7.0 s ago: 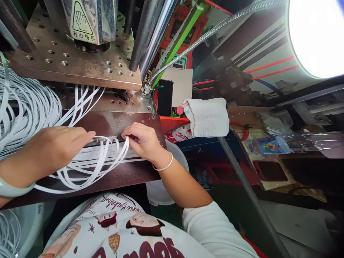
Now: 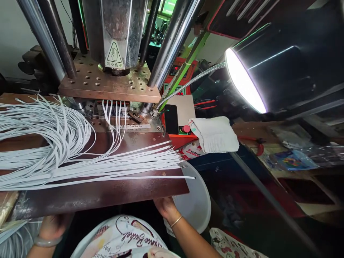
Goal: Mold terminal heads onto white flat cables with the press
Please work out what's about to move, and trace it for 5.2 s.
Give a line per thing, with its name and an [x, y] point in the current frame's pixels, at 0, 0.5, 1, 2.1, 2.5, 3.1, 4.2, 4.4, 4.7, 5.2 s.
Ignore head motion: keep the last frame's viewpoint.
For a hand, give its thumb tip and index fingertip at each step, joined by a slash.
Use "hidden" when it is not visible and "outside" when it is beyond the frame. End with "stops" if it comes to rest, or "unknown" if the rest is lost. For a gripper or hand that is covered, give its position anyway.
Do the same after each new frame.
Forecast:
slotted metal jig bar: [133, 127] [133, 127] [133, 127] [133, 127] [133, 127] [133, 127] [133, 127] [133, 127] [133, 127] [142, 156]
small bunch of white flat cables: hidden hidden hidden hidden [140, 157] [130, 153] [128, 143] [129, 146] [135, 149] [133, 176]
left hand: [61, 188]/[67, 180] [61, 188]/[82, 182] [101, 196]/[117, 186] [147, 165]/[134, 162] [134, 139]/[127, 136] [158, 142]/[161, 145] [144, 139]/[140, 141] [143, 141]/[142, 143] [142, 142]/[138, 145] [136, 152]/[138, 154]
right hand: [164, 190]/[157, 179] [162, 188]/[151, 184] [155, 147]/[150, 146] [153, 162]/[147, 152] [167, 147]/[163, 148] [137, 133]/[134, 128] [144, 140]/[143, 146] [143, 141]/[142, 146] [145, 142]/[143, 147] [144, 154]/[141, 157]

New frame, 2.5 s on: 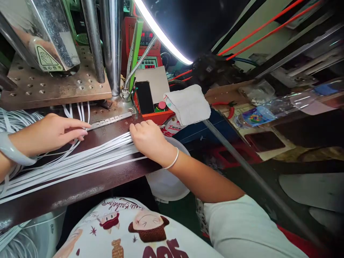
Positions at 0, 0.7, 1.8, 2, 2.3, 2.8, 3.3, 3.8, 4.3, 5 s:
slotted metal jig bar: [110, 120] [110, 120] [110, 120] [110, 120] [110, 120] [109, 146] [111, 147] [108, 148] [111, 145] [107, 146]
small bunch of white flat cables: [110, 147] [93, 146] [93, 135] [97, 139] [104, 140] [104, 168] [110, 169] [102, 171] [103, 169] [101, 172]
left hand: [89, 131]/[89, 129] [109, 129]/[118, 132] [104, 129]/[106, 130] [107, 131]/[110, 132] [110, 132]/[108, 135] [102, 144]/[107, 145] [105, 150]/[111, 152] [94, 141]/[102, 142] [94, 146]/[101, 149] [92, 146]/[97, 148]
right hand: [135, 131]/[134, 132] [103, 123]/[100, 118] [113, 129]/[113, 135] [112, 129]/[112, 135] [114, 131]/[113, 137] [113, 144]/[111, 147] [113, 145]/[111, 147] [115, 146]/[113, 149] [121, 137]/[118, 137] [121, 146]/[116, 147]

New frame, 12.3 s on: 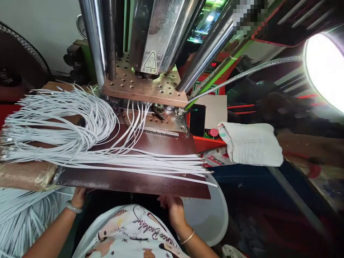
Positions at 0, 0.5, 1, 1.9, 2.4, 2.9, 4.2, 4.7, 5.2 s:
slotted metal jig bar: [161, 132] [161, 132] [157, 132] [169, 137] [169, 137] hidden hidden [164, 150] [176, 151]
small bunch of white flat cables: hidden hidden hidden [158, 158] [151, 155] [146, 154] [156, 153] [151, 160] [157, 165]
right hand: [166, 196]/[160, 199] [152, 149]/[149, 147] [171, 138]/[166, 134] [178, 160]/[173, 157] [180, 160]/[175, 155] [160, 137]/[156, 129] [169, 149]/[165, 153] [173, 154]/[168, 154] [193, 153]/[187, 149]

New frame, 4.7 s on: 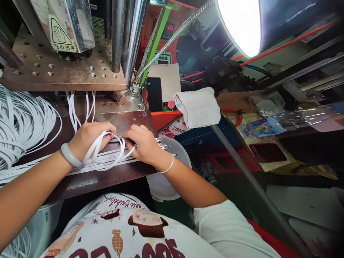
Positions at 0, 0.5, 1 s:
slotted metal jig bar: [117, 139] [130, 136] [120, 137]
small bunch of white flat cables: [105, 153] [112, 157] [112, 155]
right hand: [128, 140]/[124, 141] [148, 133]/[142, 130] [131, 135]/[126, 137]

